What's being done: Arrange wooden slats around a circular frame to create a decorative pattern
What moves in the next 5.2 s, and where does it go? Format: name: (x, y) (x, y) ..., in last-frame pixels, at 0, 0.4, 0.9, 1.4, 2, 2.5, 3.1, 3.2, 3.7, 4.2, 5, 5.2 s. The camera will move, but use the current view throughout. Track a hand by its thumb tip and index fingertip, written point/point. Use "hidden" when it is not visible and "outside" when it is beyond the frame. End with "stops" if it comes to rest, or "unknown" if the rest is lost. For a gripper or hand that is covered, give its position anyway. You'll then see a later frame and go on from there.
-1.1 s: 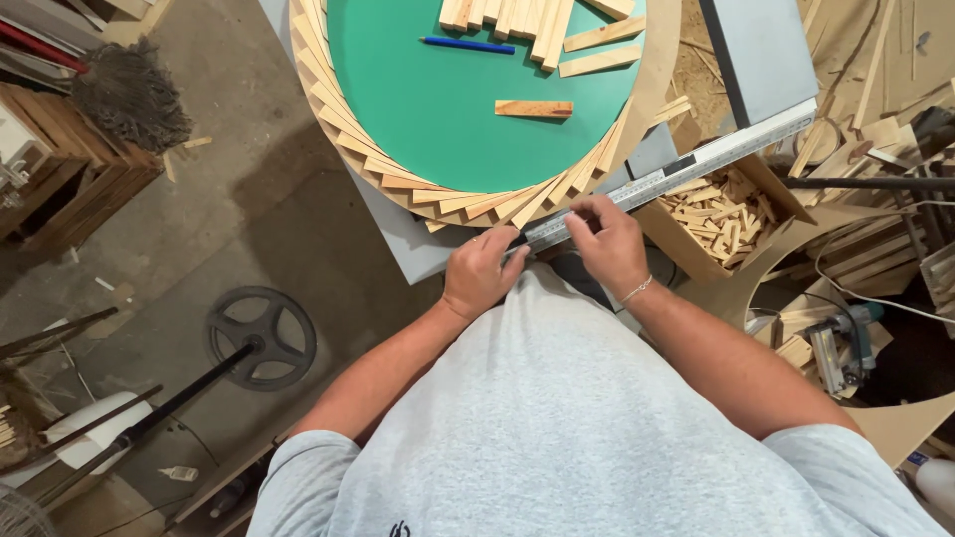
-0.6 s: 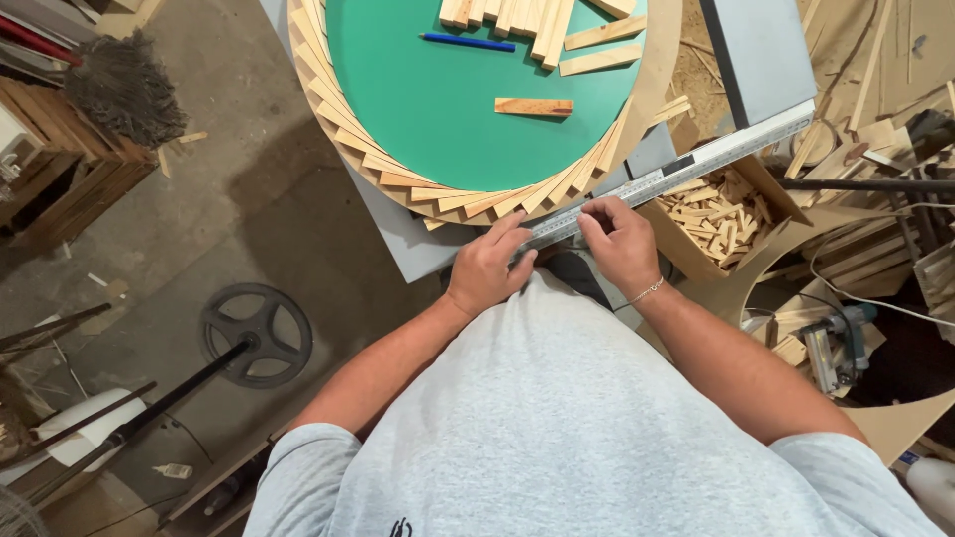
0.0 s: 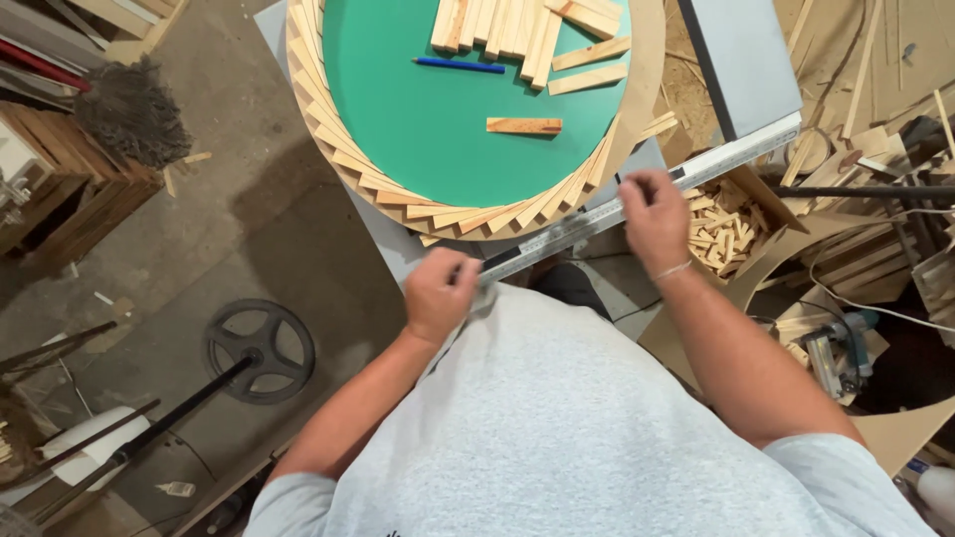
round green-backed frame with slat border: (475, 84) (475, 84) (489, 39) (483, 36) (477, 41) (482, 43) (483, 75) stops
pale wooden slat: (588, 79) (588, 79) (588, 79) (588, 79) (588, 79) (588, 79) (588, 79) (588, 79) (513, 150) (547, 214) (535, 219) (534, 220)
left hand: (475, 260)/(473, 266) (346, 219)/(370, 212) (335, 191)/(377, 186) (305, 154)/(350, 155) (303, 151)/(341, 156) (290, 117)/(326, 140) (294, 144)/(317, 151) (293, 159)/(311, 165) (337, 196)/(341, 194) (435, 250)/(434, 254) (523, 245)/(519, 242) (516, 242)/(516, 241)
right hand: (623, 186)/(623, 180) (670, 46)/(681, 30) (655, 42)/(659, 52) (664, 49)/(663, 52) (650, 67)/(652, 80) (657, 61)/(655, 74) (589, 187)/(593, 181) (563, 231)/(560, 215) (536, 176)/(544, 164) (553, 220)/(563, 215) (540, 227)/(546, 229) (537, 240)/(535, 230)

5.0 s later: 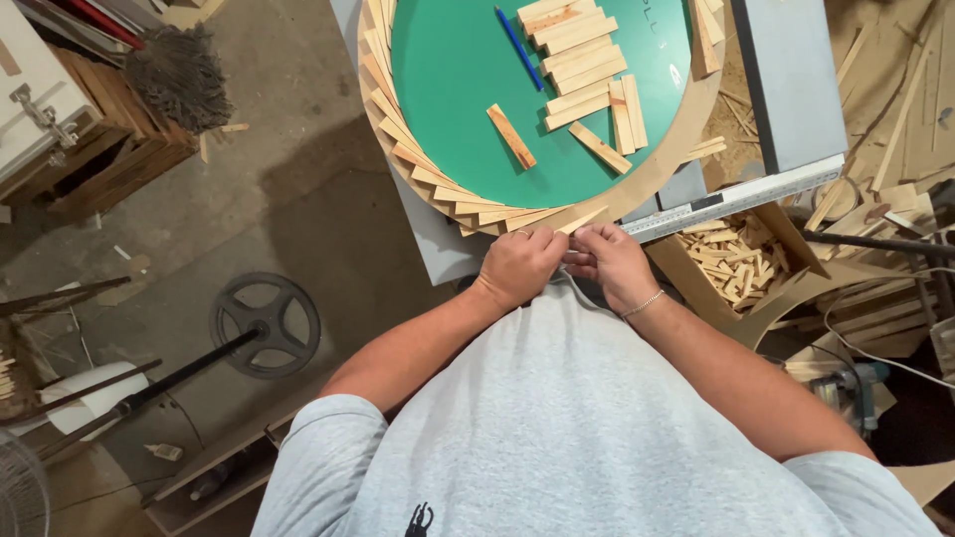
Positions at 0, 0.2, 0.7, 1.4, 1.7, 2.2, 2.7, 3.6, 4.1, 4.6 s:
pale wooden slat: (580, 221) (581, 221) (573, 213) (564, 215) (556, 216) stops
reddish-streaked wooden slat: (510, 136) (510, 136) (510, 136) (510, 136) (510, 136) (510, 136) (510, 136) (592, 184) (607, 217) (591, 211)
left hand: (560, 247)/(556, 243) (555, 243)/(553, 242) (527, 273)/(516, 273) (504, 271)/(494, 272) (501, 273)/(491, 274) (497, 270)/(488, 269) (497, 270)/(488, 267) (491, 277)/(483, 276) (509, 273)/(501, 269) (499, 279)/(492, 283)
right hand: (577, 233)/(581, 236) (572, 244)/(571, 234) (568, 243)/(560, 226) (590, 209)/(595, 192) (580, 210)/(587, 195) (582, 209)/(587, 194) (579, 209)/(585, 193) (581, 188)/(601, 166) (603, 225)/(608, 231) (593, 210)/(591, 226)

